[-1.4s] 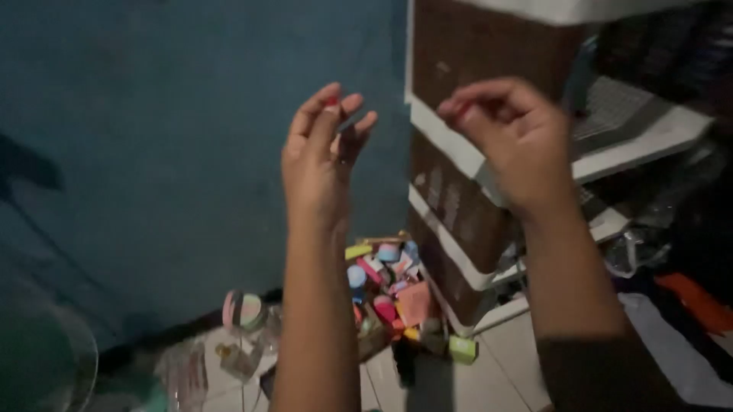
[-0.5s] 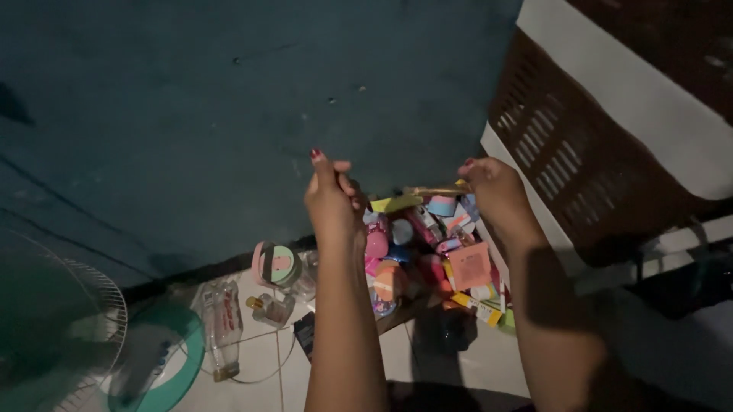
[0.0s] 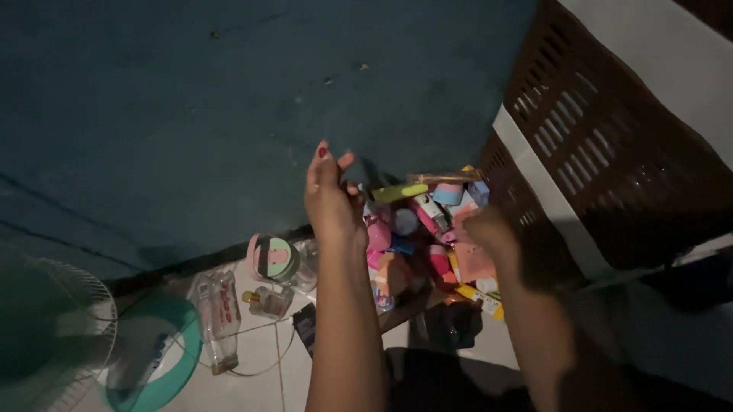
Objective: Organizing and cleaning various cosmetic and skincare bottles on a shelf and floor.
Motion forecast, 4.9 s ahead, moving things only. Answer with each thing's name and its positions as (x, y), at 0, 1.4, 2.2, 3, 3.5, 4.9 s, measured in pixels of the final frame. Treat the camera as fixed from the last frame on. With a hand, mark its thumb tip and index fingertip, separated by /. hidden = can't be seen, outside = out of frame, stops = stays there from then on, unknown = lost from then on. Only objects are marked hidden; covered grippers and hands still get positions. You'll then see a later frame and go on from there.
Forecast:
green and pink Matrix carton: hidden hidden (444, 228) (457, 235) (444, 217) (480, 196)
left hand: (325, 156)/(324, 143) (349, 165)/(352, 151) (352, 163)/(358, 150) (363, 169)/(368, 153) (399, 186)/(397, 172) (396, 191)/(464, 106)
right hand: (454, 220)/(455, 215) (444, 229)/(443, 226) (440, 235)/(436, 211) (451, 268)/(453, 242) (444, 262)/(456, 237) (592, 179)/(577, 116)

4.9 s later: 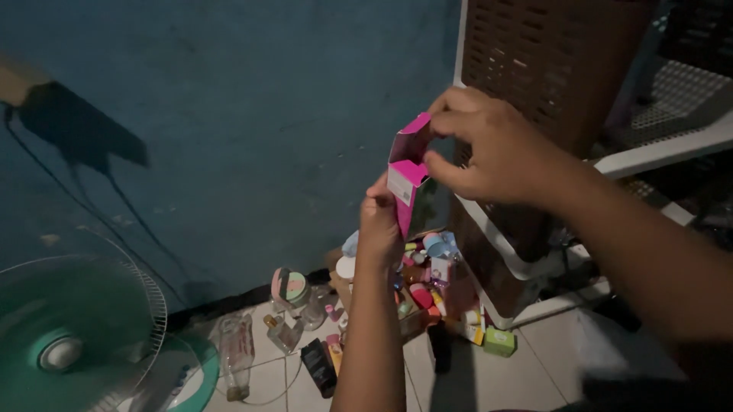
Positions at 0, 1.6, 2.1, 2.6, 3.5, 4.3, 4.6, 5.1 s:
green and pink Matrix carton: (409, 187) (441, 206) (449, 207) (456, 209) (444, 198) (445, 204) (440, 202) (437, 197)
green bottle with black cap: hidden (497, 105) (491, 106) (497, 110) (500, 105) (448, 122) (449, 125) (445, 136)
left hand: (373, 189)/(409, 159) (418, 182)/(442, 195) (415, 185)/(453, 191) (422, 186)/(462, 192) (405, 179)/(448, 178) (406, 176)/(444, 174) (405, 179)/(435, 166) (404, 176)/(437, 172)
right hand: (429, 161)/(424, 143) (519, 34)/(507, 44) (533, 20)/(507, 37) (535, 15)/(519, 39) (522, 13)/(505, 31) (469, 40)/(459, 44) (473, 43)/(463, 44) (446, 82)/(440, 79)

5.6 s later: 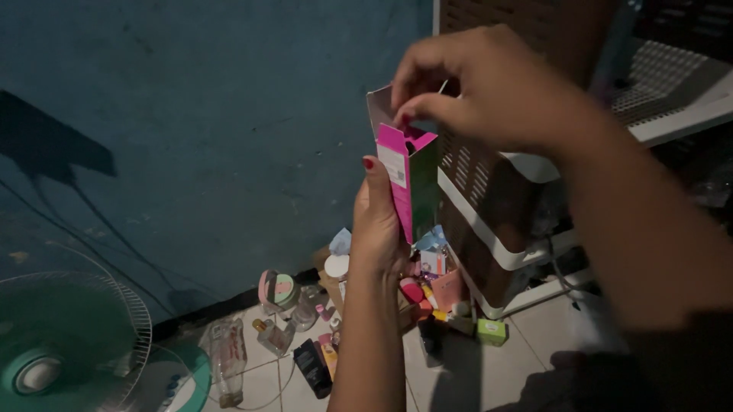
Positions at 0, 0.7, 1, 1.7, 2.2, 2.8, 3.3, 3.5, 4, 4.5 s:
green and pink Matrix carton: (409, 183) (405, 192) (410, 194) (403, 189) (388, 151) (392, 122) (405, 103) (402, 95) outside outside
left hand: (363, 159)/(412, 157) (364, 151)/(398, 141) (372, 155)/(407, 146) (350, 156)/(410, 157) (387, 163)/(360, 143) (452, 177)/(357, 91) (399, 172)/(373, 116) (395, 167)/(370, 114) (458, 146)/(440, 94) (475, 80)/(481, 50)
right hand: (405, 111)/(398, 97) (441, 130)/(405, 138) (416, 66)/(394, 59) (399, 135)/(390, 126) (391, 139)/(380, 100) (401, 101)/(388, 75) (427, 82)/(401, 29) (426, 102)/(396, 8) outside outside

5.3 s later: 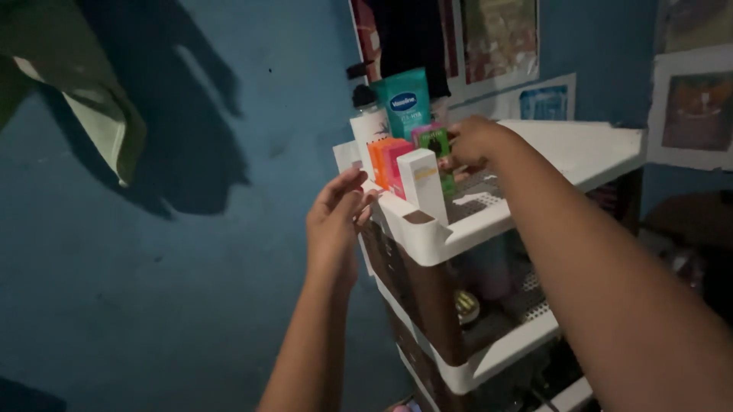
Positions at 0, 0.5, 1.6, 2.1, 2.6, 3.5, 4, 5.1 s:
green and pink Matrix carton: (435, 158) (428, 160) (416, 165) (419, 165) (416, 168) (423, 165) hidden hidden
left hand: (355, 192)/(355, 172) (375, 186)/(370, 168) (376, 173)/(374, 169) (376, 181)/(368, 169) (368, 187)/(359, 174) (365, 192)/(347, 174) (285, 239)/(270, 215) outside
right hand: (441, 162)/(433, 147) (445, 178)/(444, 174) (434, 190)/(433, 190) (443, 180)/(430, 174) (442, 199)/(420, 185) (455, 153)/(448, 150) (472, 135)/(460, 134) (389, 375)/(384, 369)

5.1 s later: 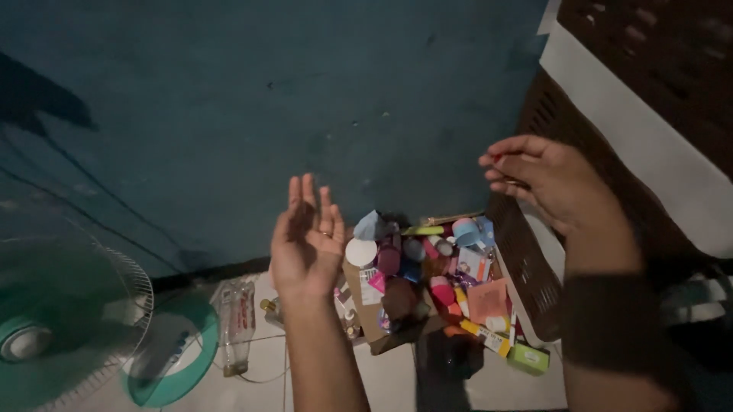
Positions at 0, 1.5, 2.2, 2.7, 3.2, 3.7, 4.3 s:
clear body toner bottle with white label: (442, 245) (442, 245) (442, 244) (451, 239) (469, 242) (488, 255) (479, 322)
left hand: (296, 206)/(295, 179) (298, 200)/(324, 209) (336, 202)/(350, 188) (339, 206)/(356, 190) (439, 225)/(453, 201) (439, 216)/(481, 187) (392, 228)/(486, 212)
right hand: (501, 160)/(494, 153) (471, 220)/(466, 229) (447, 255)/(443, 248) (459, 222)/(469, 209) (504, 181)/(501, 165) (517, 176)/(486, 127) (560, 200)/(507, 113)

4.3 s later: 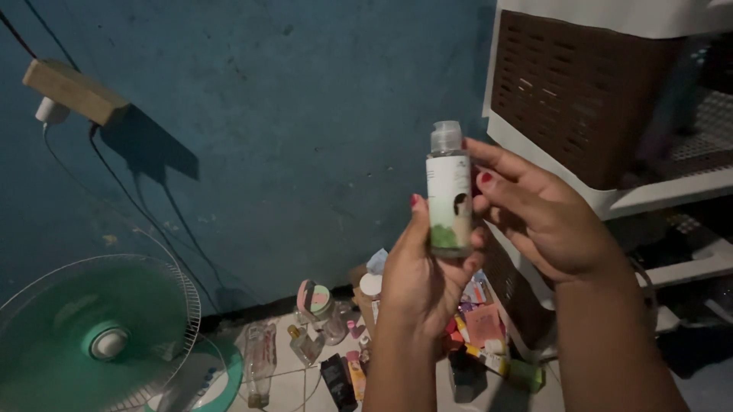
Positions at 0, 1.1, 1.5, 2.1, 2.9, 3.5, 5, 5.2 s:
clear body toner bottle with white label: (449, 192) (481, 182) (488, 192) (468, 182) (472, 180) (483, 183) (484, 190) (488, 194)
left hand: (412, 200)/(458, 190) (470, 214)/(469, 188) (474, 221)/(477, 198) (445, 209)/(465, 189) (437, 207)/(472, 197) (440, 210)/(480, 201) (444, 215)/(488, 209) (451, 217)/(493, 212)
right hand: (492, 182)/(466, 149) (475, 182)/(476, 121) (501, 148)/(480, 137) (531, 141)/(510, 142) (484, 212)/(441, 158) (498, 233)/(455, 149) (485, 230)/(486, 115) (488, 210)/(492, 113)

